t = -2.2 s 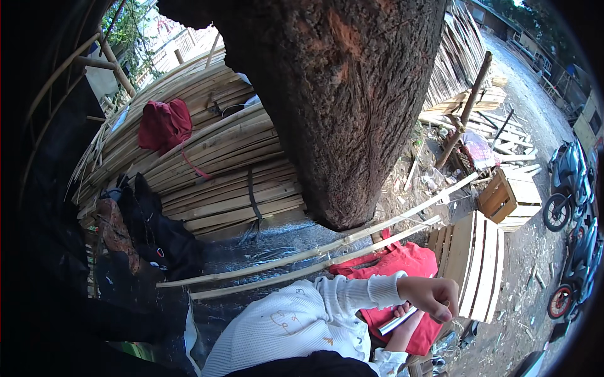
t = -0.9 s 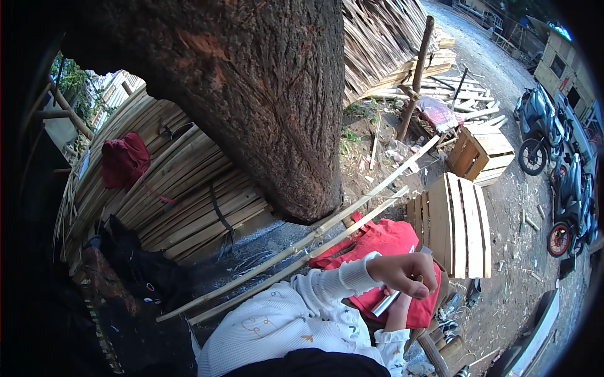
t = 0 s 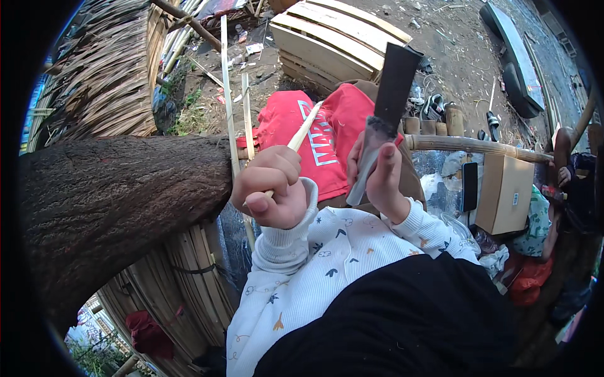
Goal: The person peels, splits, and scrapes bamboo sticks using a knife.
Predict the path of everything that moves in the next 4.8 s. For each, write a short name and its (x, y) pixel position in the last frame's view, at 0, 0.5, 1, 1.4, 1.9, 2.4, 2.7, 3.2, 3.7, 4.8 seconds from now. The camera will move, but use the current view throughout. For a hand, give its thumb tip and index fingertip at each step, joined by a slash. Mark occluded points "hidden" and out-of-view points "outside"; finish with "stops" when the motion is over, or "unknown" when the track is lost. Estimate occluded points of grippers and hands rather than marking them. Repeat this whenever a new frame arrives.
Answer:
metal-handled knife: (384, 123) (320, 132) (311, 130) (314, 136) (306, 132) (306, 125) (309, 131) (316, 124) (319, 114) (338, 115)
flat bamboo strip: (294, 143) (290, 129) (280, 128) (280, 130) (269, 125) (271, 120) (276, 119) (272, 133) (268, 134) (282, 117)
left hand: (241, 205)/(281, 184) (196, 200)/(249, 172) (192, 189)/(242, 174) (201, 196)/(240, 184) (179, 189)/(230, 173) (184, 185)/(231, 163) (186, 200)/(234, 178) (197, 226)/(241, 203) (192, 228)/(237, 199) (198, 183)/(247, 162)
right hand: (369, 139)/(344, 148) (322, 152)/(328, 162) (312, 137)/(322, 153) (309, 148)/(316, 158) (304, 141)/(312, 150) (304, 132)/(317, 143) (316, 142)/(321, 157) (315, 131)/(326, 143) (329, 119)/(330, 139) (352, 144)/(341, 160)

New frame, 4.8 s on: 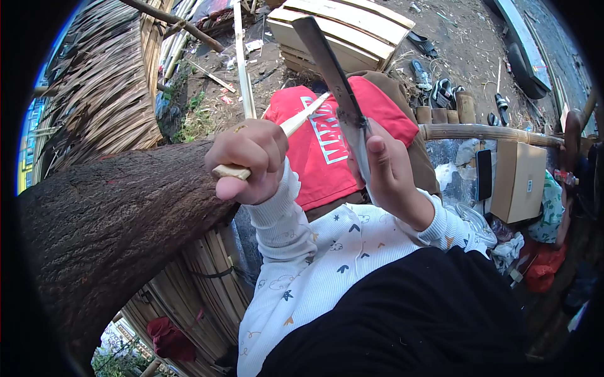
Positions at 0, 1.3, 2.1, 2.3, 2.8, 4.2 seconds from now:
metal-handled knife: (349, 113) (327, 116) (315, 130) (345, 131) (364, 108) (459, 10)
flat bamboo strip: (291, 125) (291, 134) (285, 134) (293, 138) (364, 151) (440, 54)
left hand: (209, 207)/(257, 175) (207, 215)/(253, 179) (199, 233)/(245, 196) (244, 235)/(272, 201) (464, 298)/(456, 272) (389, 199)/(397, 182)
right hand: (366, 144)/(354, 159) (347, 129)/(340, 155) (325, 133)/(330, 151) (349, 123)/(351, 150) (354, 135)/(363, 119) (440, 31)/(447, 16)

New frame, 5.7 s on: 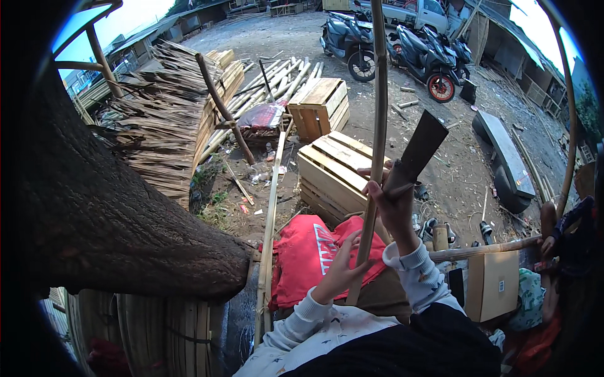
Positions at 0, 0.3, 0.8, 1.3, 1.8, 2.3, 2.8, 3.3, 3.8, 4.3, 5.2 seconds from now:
metal-handled knife: (405, 170) (353, 190) (310, 171) (325, 197) (328, 219) (340, 220) (339, 230) stops
flat bamboo strip: (379, 137) (327, 138) (209, 171) (223, 264) (234, 295) (199, 260) (233, 213) (241, 204) stops
left hand: (374, 263)/(365, 236) (346, 246)/(349, 239) (326, 211)/(321, 196) (313, 251)/(282, 211) (264, 266)/(278, 254) (312, 225)/(320, 213) (304, 208)/(318, 212) (311, 208)/(324, 216) stops
right hand: (371, 182)/(383, 161) (334, 211)/(344, 180) (302, 199)/(305, 179) (316, 210)/(317, 201) (323, 217)/(320, 219) (334, 217)/(334, 218) (334, 219)/(335, 221) stops

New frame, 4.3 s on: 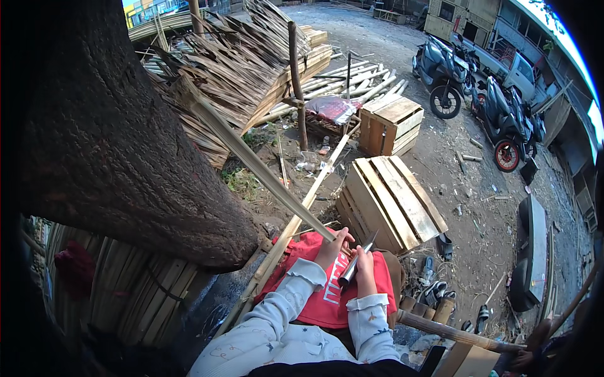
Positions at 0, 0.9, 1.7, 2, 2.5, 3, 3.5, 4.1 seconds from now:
flat bamboo strip: (277, 188) (275, 188) (276, 188) (275, 191) (269, 190) (271, 191) (256, 215) (263, 199)

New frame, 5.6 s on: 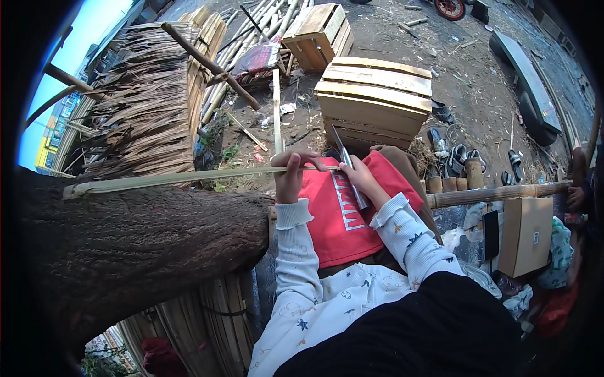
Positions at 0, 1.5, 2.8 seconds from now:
metal-handled knife: (346, 162) (357, 140) (358, 144)
flat bamboo strip: (217, 174) (257, 213) (253, 220)
left hand: (295, 158)/(314, 151) (237, 198)/(273, 181) (232, 206)/(262, 197)
right hand: (341, 163)/(343, 162) (351, 153)/(358, 138) (353, 151)/(356, 142)

